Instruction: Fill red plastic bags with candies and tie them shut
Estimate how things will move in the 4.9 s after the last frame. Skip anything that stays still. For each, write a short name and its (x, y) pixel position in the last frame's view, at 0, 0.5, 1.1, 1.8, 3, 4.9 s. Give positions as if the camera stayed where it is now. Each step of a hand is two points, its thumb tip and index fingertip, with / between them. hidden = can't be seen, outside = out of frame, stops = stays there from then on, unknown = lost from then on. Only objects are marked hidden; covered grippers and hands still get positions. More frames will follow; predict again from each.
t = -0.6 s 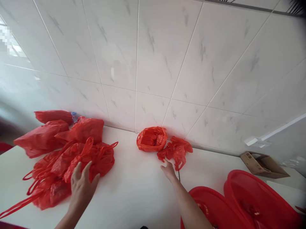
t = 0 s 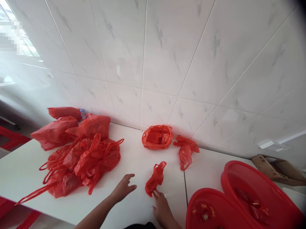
red plastic bag: (155, 179) (151, 194) (154, 178) (152, 191) (156, 196) (161, 199)
left hand: (135, 186)/(135, 176) (152, 203)/(154, 189) (136, 179)/(132, 177) (151, 188)/(148, 168) (145, 177)/(143, 179) (146, 179)/(142, 179)
right hand: (154, 209)/(150, 192) (152, 194)/(152, 193) (178, 178)/(179, 175) (152, 185)/(151, 186) unknown

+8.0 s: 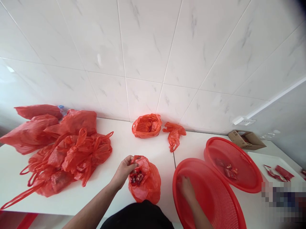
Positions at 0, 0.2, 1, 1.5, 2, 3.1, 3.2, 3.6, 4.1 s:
red plastic bag: (145, 181) (145, 181) (144, 179) (151, 164) (152, 172) (148, 171) (148, 166) (150, 162) (148, 160)
left hand: (138, 164)/(134, 164) (138, 164)/(134, 164) (136, 160)/(132, 160) (139, 154)/(135, 154) (138, 160)/(139, 161) (145, 154)/(143, 155) (145, 154)/(143, 154) (142, 158)/(141, 158) (126, 162)/(124, 163)
right hand: (181, 178)/(179, 178) (181, 179)/(182, 183) (155, 194)/(154, 191) (176, 165)/(174, 160) (168, 154)/(162, 152) (150, 158)/(148, 152) (152, 155)/(149, 153) (154, 152)/(152, 150) (156, 157)/(160, 148)

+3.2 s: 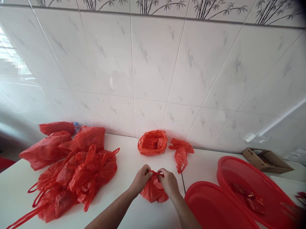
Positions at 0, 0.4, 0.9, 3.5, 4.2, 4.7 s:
red plastic bag: (154, 189) (157, 184) (155, 182) (85, 162) stops
red plastic bag: (181, 159) (181, 159) (181, 159) (181, 159) (151, 192) (156, 186)
left hand: (151, 174)/(149, 174) (148, 179)/(147, 179) (131, 183)/(129, 184) (90, 168)/(83, 163) (142, 188)/(147, 185) (133, 182)/(136, 180)
right hand: (159, 176)/(156, 173) (161, 173)/(159, 170) (163, 179)/(167, 168) unknown

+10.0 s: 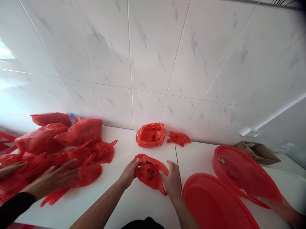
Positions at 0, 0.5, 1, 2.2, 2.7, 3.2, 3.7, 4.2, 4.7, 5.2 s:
red plastic bag: (152, 173) (153, 164) (156, 161) (156, 169) (152, 163) (152, 169) (149, 166) (109, 156) (82, 164) (82, 164)
left hand: (140, 158)/(144, 159) (138, 144)/(139, 148) (140, 146)/(146, 138) (149, 150)/(148, 152) (146, 154)/(146, 156) (130, 169)/(130, 171) (149, 177)/(151, 162) (103, 158)/(104, 155) (102, 167)/(93, 160) (107, 164)/(101, 157)
right hand: (161, 171)/(167, 161) (177, 162)/(176, 165) (181, 140)/(176, 144) (154, 154)/(149, 150) (155, 150)/(153, 147) (165, 160)/(167, 156) unknown

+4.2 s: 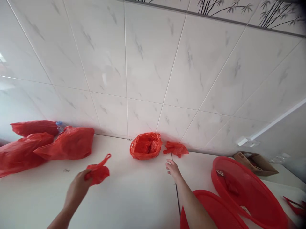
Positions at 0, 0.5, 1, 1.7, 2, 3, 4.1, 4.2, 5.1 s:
red plastic bag: (98, 173) (65, 184) stops
red plastic bag: (176, 149) (176, 149) (176, 149) (163, 173) (157, 199) (154, 187) (143, 201) (143, 200) (148, 195)
left hand: (91, 176)/(93, 171) (89, 186)/(79, 178) (96, 183)/(89, 174) (138, 189)/(136, 168) (151, 194)/(152, 179) (139, 184)/(137, 186) (122, 199)/(123, 197) (129, 192)/(126, 194) (135, 183)/(133, 188)
right hand: (165, 163)/(166, 160) (162, 152)/(165, 150) (163, 152)/(165, 151) (168, 192)/(167, 197) (162, 213)/(164, 217) (159, 189)/(160, 187) (159, 185)/(156, 190) (166, 191)/(162, 192) outside

